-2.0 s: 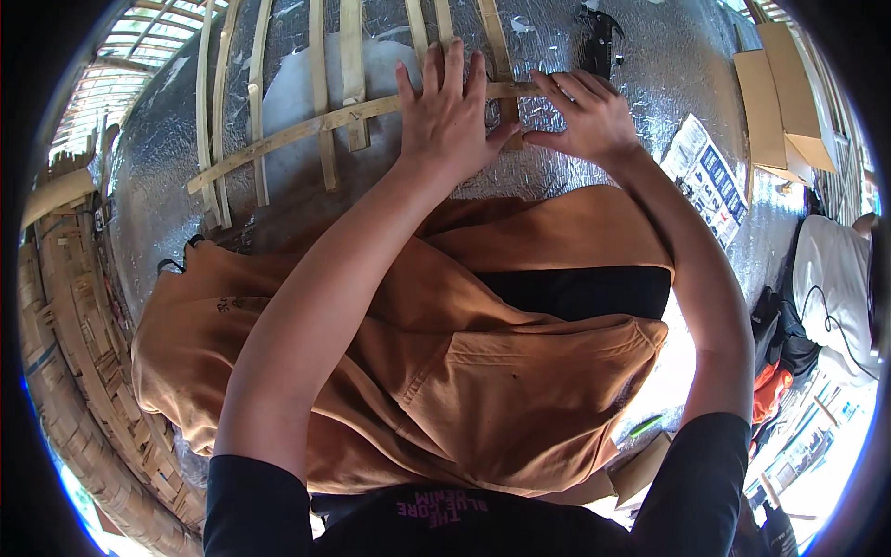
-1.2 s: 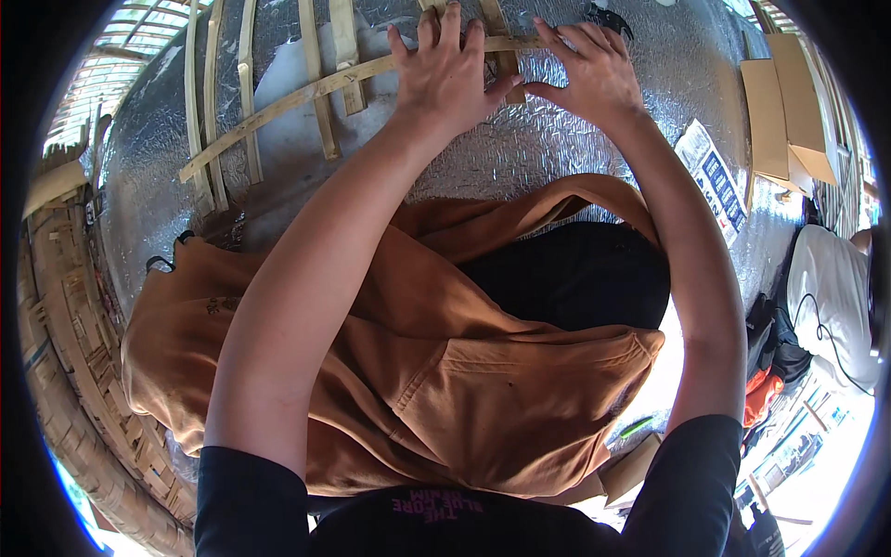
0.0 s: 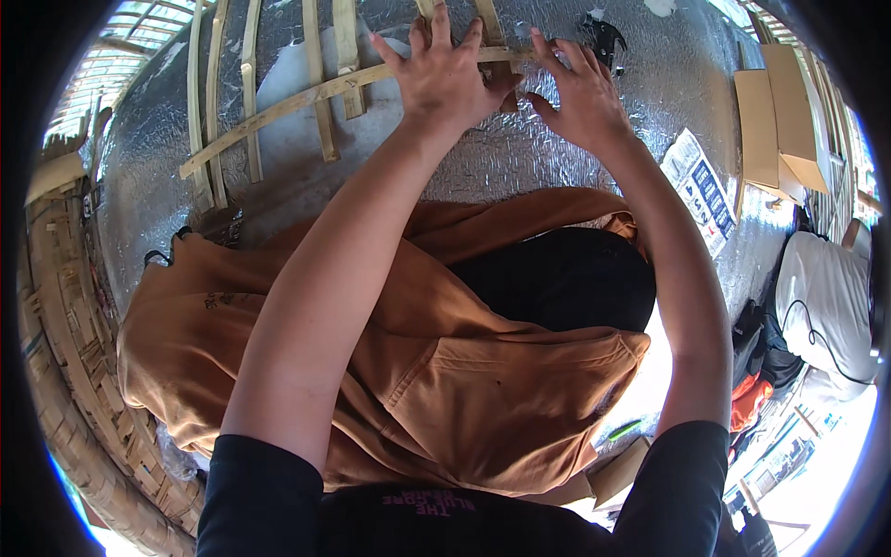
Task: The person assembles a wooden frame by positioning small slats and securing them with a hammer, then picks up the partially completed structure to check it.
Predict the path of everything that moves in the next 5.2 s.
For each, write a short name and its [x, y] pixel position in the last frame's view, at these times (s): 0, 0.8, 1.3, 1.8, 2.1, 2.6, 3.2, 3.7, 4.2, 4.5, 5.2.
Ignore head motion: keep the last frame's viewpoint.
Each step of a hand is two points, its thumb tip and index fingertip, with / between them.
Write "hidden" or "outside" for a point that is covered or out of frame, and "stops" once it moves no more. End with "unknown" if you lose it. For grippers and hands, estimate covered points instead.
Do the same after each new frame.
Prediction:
bamboo slat frame: [348, 58] [349, 63] [351, 61] [352, 65] [355, 64] [356, 70] [358, 73] [355, 77] [353, 81] stops
black multi-tool claw hammer: [604, 40] [595, 63] [593, 65] [600, 63] [596, 66] [523, 72] [603, 54] [562, 52] [525, 80] [543, 80] [548, 53]
right hand: [532, 93]/[534, 31] [589, 78]/[621, 67] [587, 84]/[617, 74] [600, 81]/[611, 87] [614, 77]/[608, 84] [567, 94]/[581, 80] [602, 70]/[615, 58] [598, 79]/[613, 62] [574, 89]/[592, 75] [578, 107]/[595, 88] [576, 71]/[589, 53]

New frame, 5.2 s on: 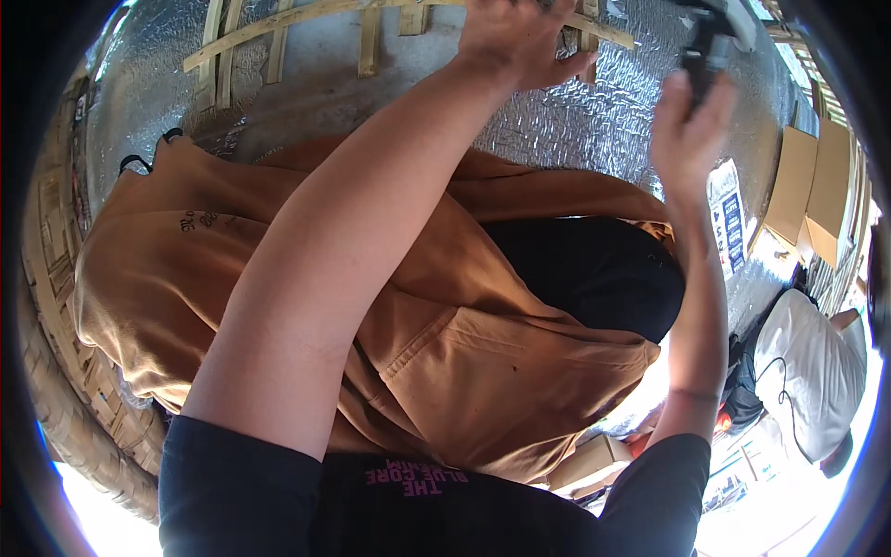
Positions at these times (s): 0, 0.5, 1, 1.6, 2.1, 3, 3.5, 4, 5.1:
bamboo slat frame: [414, 8] [413, 10] [414, 23] [369, 41] [413, 23] [420, 23] [415, 25] [370, 42] [376, 45]
black multi-tool claw hammer: [703, 56] [675, 49] [721, 77] [731, 73] [645, 54] [680, 50] [669, 51] [724, 69] [715, 75]
right hand: [662, 71]/[678, 60] [664, 72]/[681, 63] [667, 71]/[691, 54] [677, 77]/[695, 67] [641, 77]/[664, 53] [663, 80]/[680, 61] [659, 75]/[677, 64] [665, 77]/[686, 59] [664, 83]/[678, 70]

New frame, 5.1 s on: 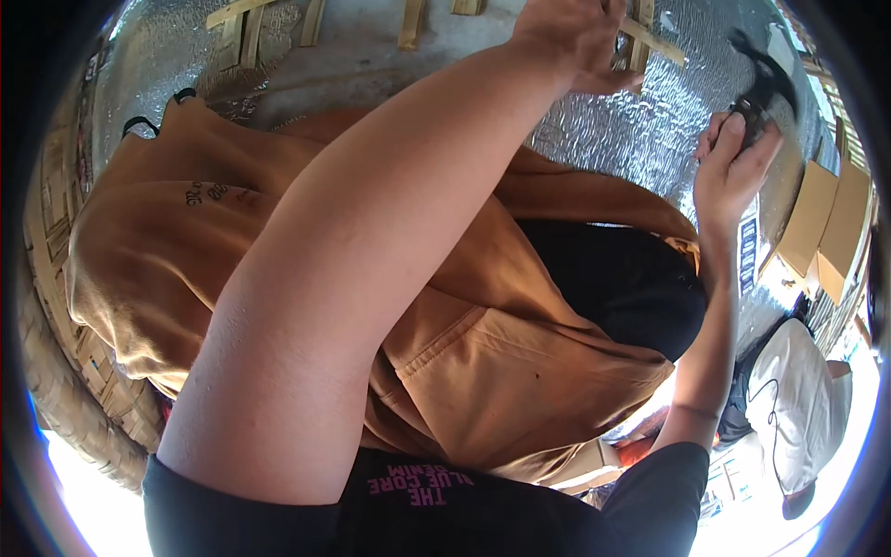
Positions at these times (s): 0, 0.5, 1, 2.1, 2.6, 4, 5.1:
bamboo slat frame: [415, 17] outside outside outside hidden hidden outside
black multi-tool claw hammer: [757, 100] [709, 65] [776, 132] [773, 172] [774, 166] [759, 160] [750, 153]
left hand: [631, 63]/outside [632, 67]/outside [610, 54]/outside [623, 18]/outside outside unknown
right hand: [707, 99]/[721, 88] [701, 87]/[719, 78] [760, 133]/[747, 123] [767, 169]/[747, 172] [767, 166]/[748, 166] [757, 165]/[734, 160] [745, 159]/[726, 165]

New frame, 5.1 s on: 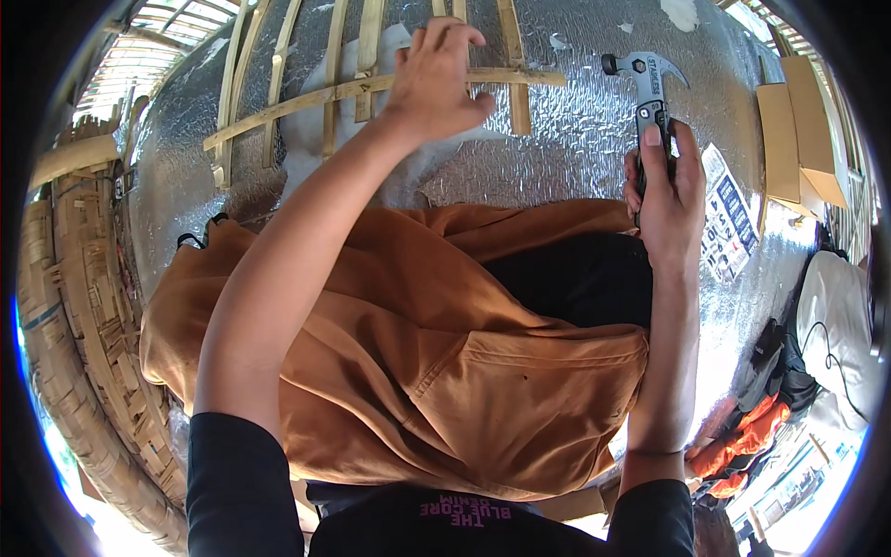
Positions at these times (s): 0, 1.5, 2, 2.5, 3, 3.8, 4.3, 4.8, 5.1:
bamboo slat frame: [368, 63] [365, 69] [367, 74] [368, 76] [364, 81] [364, 89] [369, 97] stops
black multi-tool claw hammer: [651, 118] [646, 117] [613, 119] [610, 101] [617, 104] [580, 117] [583, 117] [633, 106] [636, 97]
left hand: [473, 89]/[476, 44] [466, 101]/[463, 39] [521, 100]/[494, 27] [512, 115]/[509, 34] [494, 116]/[476, 79] [538, 156]/[495, 87] stops
right hand: [646, 126]/[641, 142] [640, 126]/[636, 143] [615, 131]/[613, 147] [609, 120]/[609, 116] [616, 125]/[614, 120] [587, 135]/[588, 112] [591, 137]/[594, 114] [593, 130]/[602, 104] [596, 121]/[600, 96]

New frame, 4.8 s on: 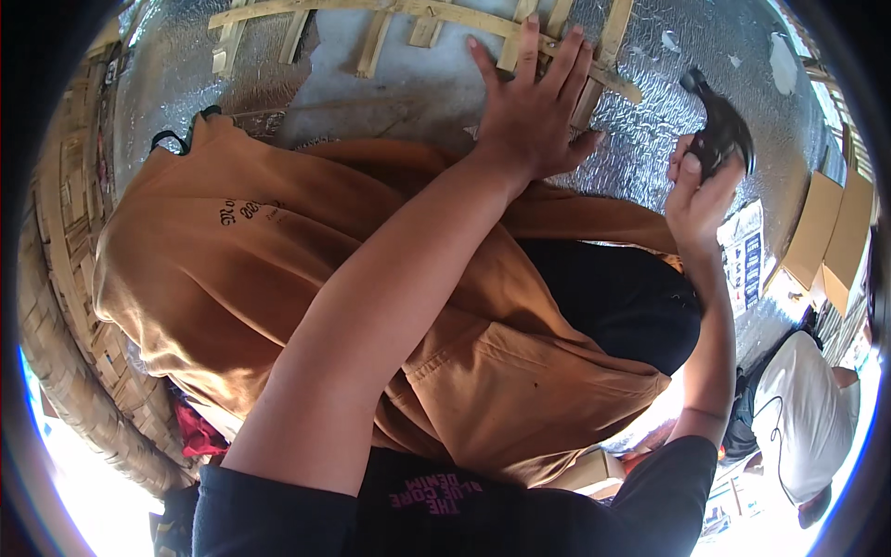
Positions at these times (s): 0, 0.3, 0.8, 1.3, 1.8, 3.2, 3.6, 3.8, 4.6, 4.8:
bamboo slat frame: [432, 10] [428, 10] [432, 18] [423, 32] [422, 44] [560, 49] [561, 46] [589, 66] outside outside
black multi-tool claw hammer: [717, 139] [725, 135] [718, 139] [664, 121] [646, 105] [705, 118] [658, 98] [777, 168] [763, 205] [763, 200]
left hand: [598, 131]/[584, 50] [595, 131]/[581, 50] [595, 123]/[581, 47] [599, 127]/[586, 44] [594, 128]/[585, 50] [602, 127]/[591, 49] [598, 132]/[592, 50] [586, 120]/[578, 44] [644, 92]/outside [703, 77]/outside
right hand: [669, 141]/[687, 120] [677, 134]/[689, 113] [670, 141]/[690, 117] [655, 149]/[674, 127] [654, 127]/[672, 106] [645, 127]/[662, 109] [661, 117]/[671, 103] [768, 174]/[758, 167] [754, 203]/[738, 204] [756, 199]/[738, 200]

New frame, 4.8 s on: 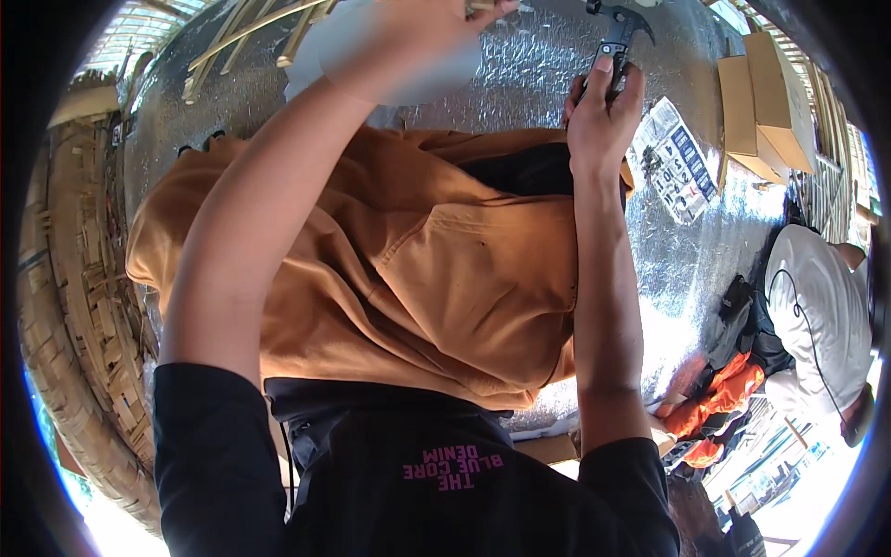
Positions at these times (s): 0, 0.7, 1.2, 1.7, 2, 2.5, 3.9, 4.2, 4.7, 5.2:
bamboo slat frame: [299, 24] outside outside outside outside outside [329, 6] [321, 8] outside [309, 8]
black multi-tool claw hammer: [613, 58] [611, 56] [605, 55] [604, 56] [603, 56] [602, 56] [603, 58] [601, 60] [600, 57] [598, 74]
left hand: [516, 6]/outside outside outside [423, 12]/outside [424, 19]/outside [426, 26]/outside [434, 87]/[431, 33] [426, 61]/[382, 15] [331, 42]/[321, 21] [352, 114]/[342, 96]
right hand: [603, 58]/[598, 72] [598, 59]/[594, 73] [594, 57]/[590, 74] [591, 62]/[588, 76] [591, 61]/[588, 77] [590, 60]/[588, 78] [591, 62]/[592, 78] [592, 62]/[589, 78] [593, 60]/[590, 78] [596, 71]/[591, 91]

